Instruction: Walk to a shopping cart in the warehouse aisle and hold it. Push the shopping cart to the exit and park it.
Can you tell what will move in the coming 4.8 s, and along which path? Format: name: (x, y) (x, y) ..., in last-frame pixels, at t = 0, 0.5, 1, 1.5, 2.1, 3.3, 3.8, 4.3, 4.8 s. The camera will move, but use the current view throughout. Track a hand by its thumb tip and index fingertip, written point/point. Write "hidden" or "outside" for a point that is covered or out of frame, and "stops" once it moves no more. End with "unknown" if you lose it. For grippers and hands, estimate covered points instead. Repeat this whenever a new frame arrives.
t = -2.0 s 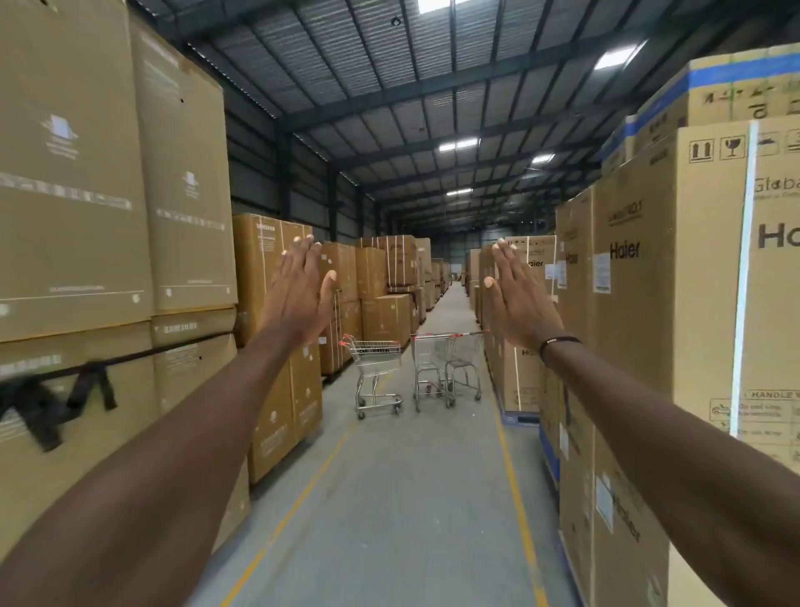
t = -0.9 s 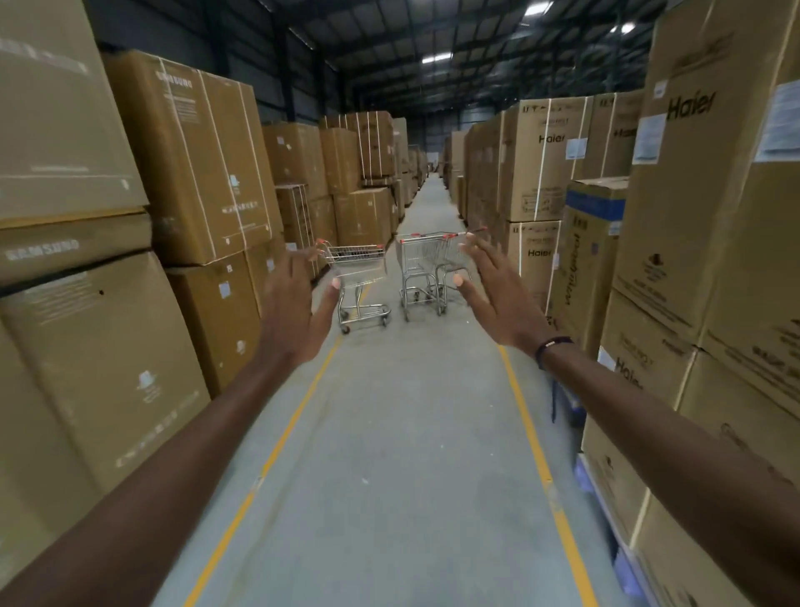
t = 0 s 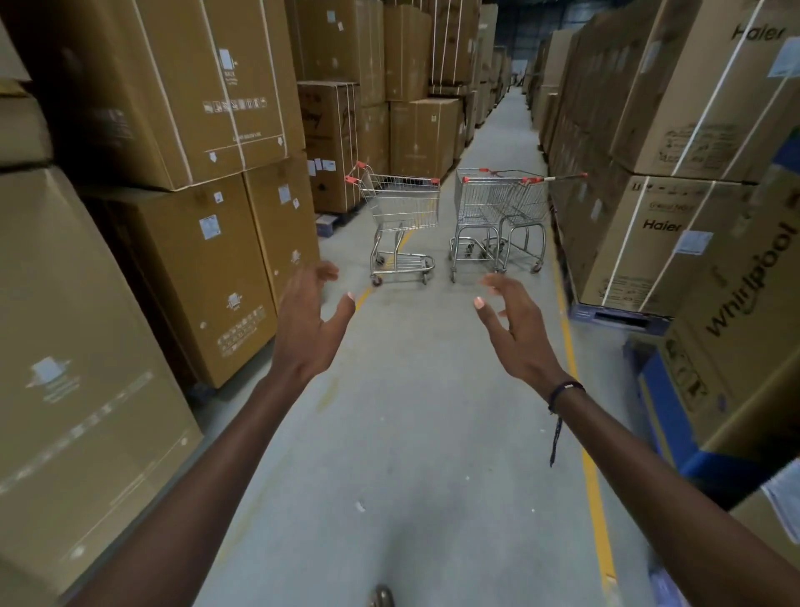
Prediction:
left hand: (347, 293)/(339, 276) (370, 201)/(365, 198) (379, 173)/(375, 170) (361, 159)/(357, 157) (347, 146)/(344, 145) (351, 161)/(352, 158) (354, 162)/(356, 168) (352, 168)/(353, 170) (342, 167)/(343, 171)
right hand: (480, 298)/(482, 282) (446, 218)/(446, 215) (434, 177)/(433, 178) (406, 164)/(406, 165) (383, 154)/(383, 156) (358, 163)/(359, 165) (356, 167)/(357, 169) (348, 168)/(346, 179) (341, 170)/(339, 181)

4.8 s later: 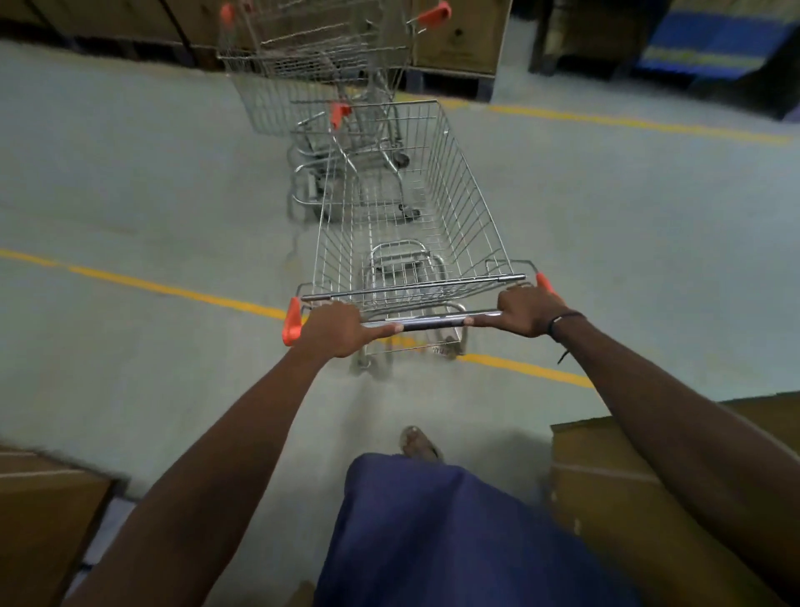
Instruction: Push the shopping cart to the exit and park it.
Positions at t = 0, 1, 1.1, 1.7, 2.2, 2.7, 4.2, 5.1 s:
metal shopping cart with red corners: (402, 225) (460, 226) (465, 222) (531, 202) (586, 178) (660, 163) outside outside
left hand: (403, 327)/(352, 343) (372, 320)/(330, 310) (372, 311)/(331, 300) (420, 227)/(387, 213) (483, 169)/(453, 157) (547, 102)/(526, 84) outside outside
right hand: (468, 316)/(519, 326) (444, 349)/(494, 380) (440, 343)/(488, 378) (470, 264)/(504, 311) (525, 198)/(550, 256) (571, 140)/(576, 198) outside outside

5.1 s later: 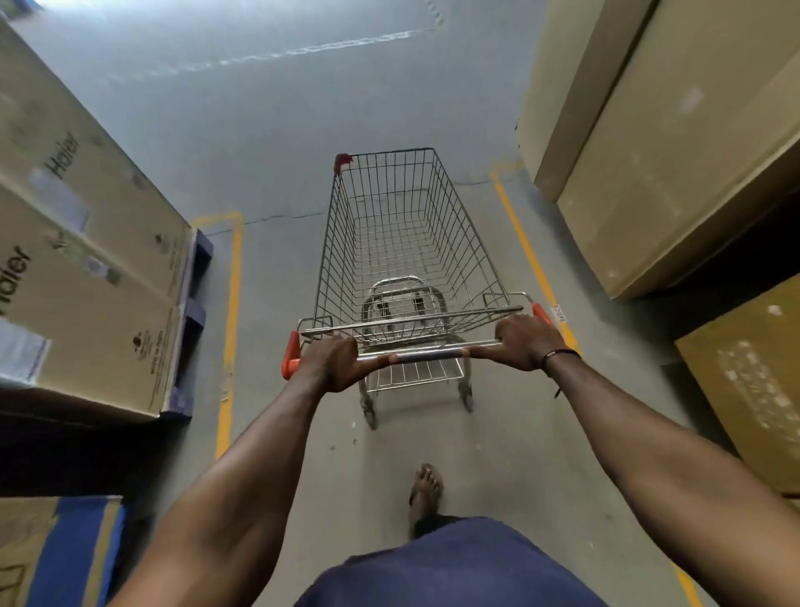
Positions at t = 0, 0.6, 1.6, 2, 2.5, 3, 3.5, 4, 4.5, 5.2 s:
metal shopping cart with red corners: (398, 253) (350, 115) outside outside outside outside outside outside outside outside
left hand: (396, 357)/(343, 372) (347, 185)/(309, 202) (354, 29)/(330, 47) outside/(329, 9) outside outside outside outside outside outside
right hand: (464, 346)/(514, 352) (398, 185)/(438, 195) (388, 29)/(417, 42) outside/(406, 9) outside outside outside outside outside outside

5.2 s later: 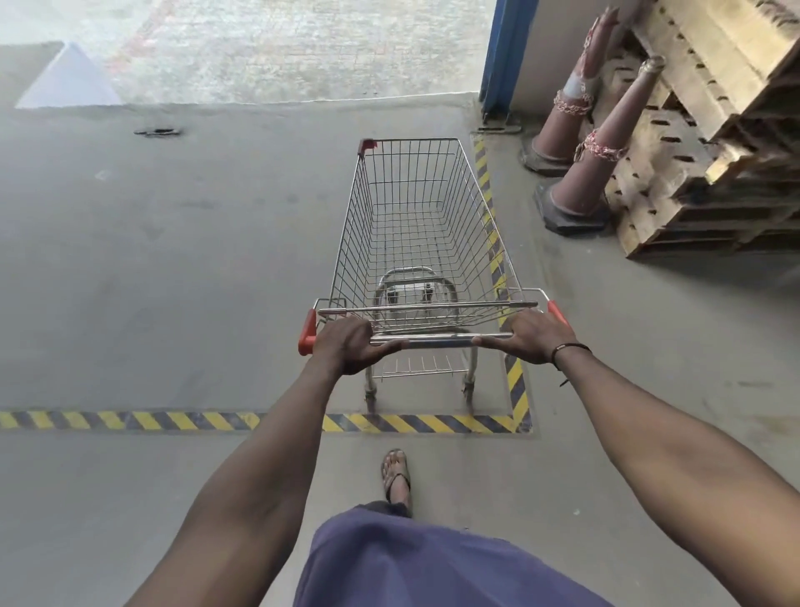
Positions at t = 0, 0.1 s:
metal shopping cart with red corners: (411, 242) (409, 213)
left hand: (405, 342)/(355, 350) (402, 308)/(354, 318)
right hand: (476, 337)/(526, 347) (470, 304)/(518, 316)

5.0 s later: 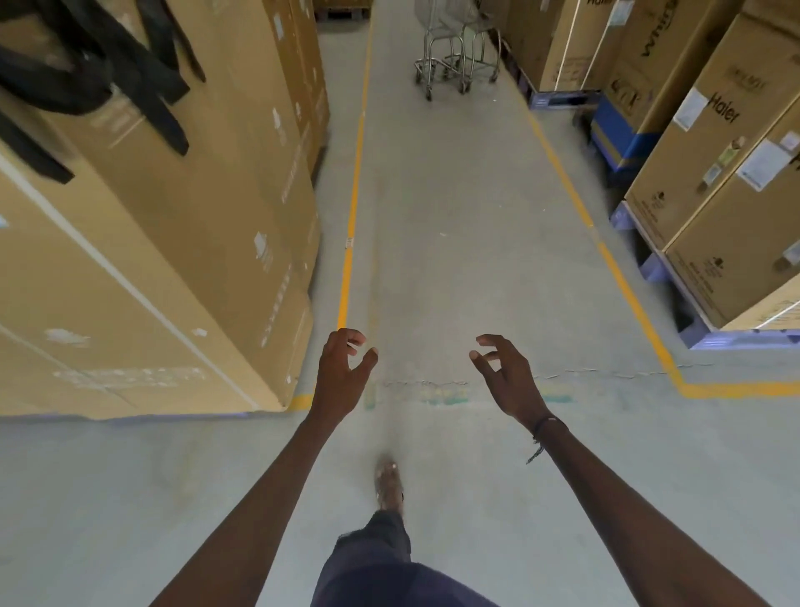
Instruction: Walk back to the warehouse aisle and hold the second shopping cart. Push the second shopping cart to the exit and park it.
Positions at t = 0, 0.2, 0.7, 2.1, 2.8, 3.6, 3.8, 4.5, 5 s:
metal shopping cart with red corners: (441, 25) (441, 25) (441, 25) (441, 25) (441, 25) (441, 25) (441, 25) outside outside
left hand: (373, 351)/(365, 345) (383, 254)/(376, 253) (427, 144)/(423, 137) (451, 6)/(449, 2) outside outside outside outside outside
right hand: (474, 353)/(477, 342) (471, 271)/(474, 265) (488, 159)/(489, 158) (483, 15)/(483, 16) outside outside outside outside outside

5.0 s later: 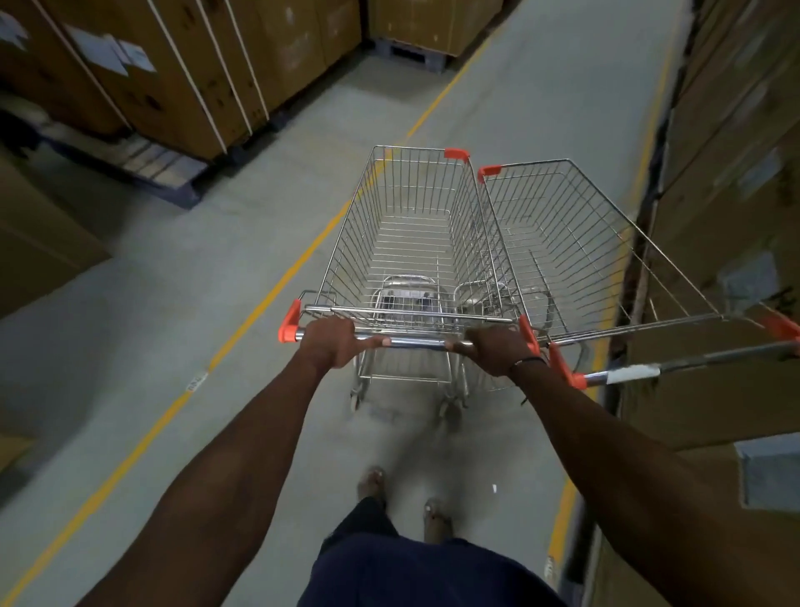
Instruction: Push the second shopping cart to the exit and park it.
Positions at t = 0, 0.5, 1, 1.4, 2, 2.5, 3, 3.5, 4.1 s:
metal shopping cart with red corners: (412, 247) (375, 261) (296, 295) (191, 349) outside outside outside outside hidden
left hand: (391, 341)/(341, 352) (375, 383)/(320, 401) (294, 452)/(237, 488) (192, 542)/(133, 606) outside outside outside outside unknown
right hand: (442, 341)/(472, 351) (431, 372)/(479, 380) (354, 420)/(414, 413) (254, 482)/(322, 447) (42, 591)/(133, 504) outside outside outside unknown

